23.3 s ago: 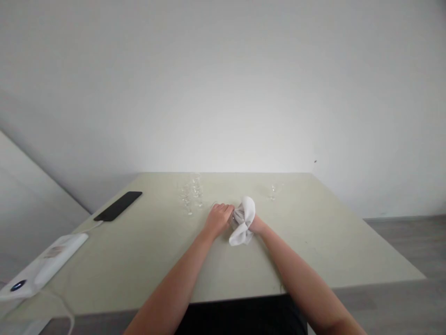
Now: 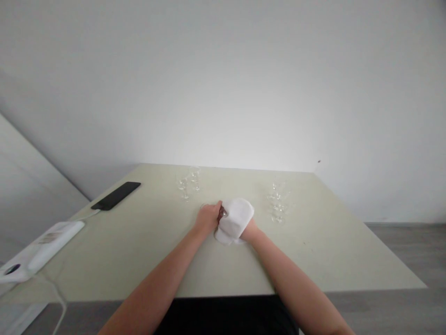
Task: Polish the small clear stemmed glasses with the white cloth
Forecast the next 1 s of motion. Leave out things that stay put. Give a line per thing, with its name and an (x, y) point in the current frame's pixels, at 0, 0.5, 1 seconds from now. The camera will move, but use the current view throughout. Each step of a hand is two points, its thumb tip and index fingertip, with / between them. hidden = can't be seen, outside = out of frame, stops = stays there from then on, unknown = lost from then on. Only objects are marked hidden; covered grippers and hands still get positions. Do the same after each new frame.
right hand: (224, 225)/(223, 210) (227, 225)/(229, 224) (232, 222)/(234, 223)

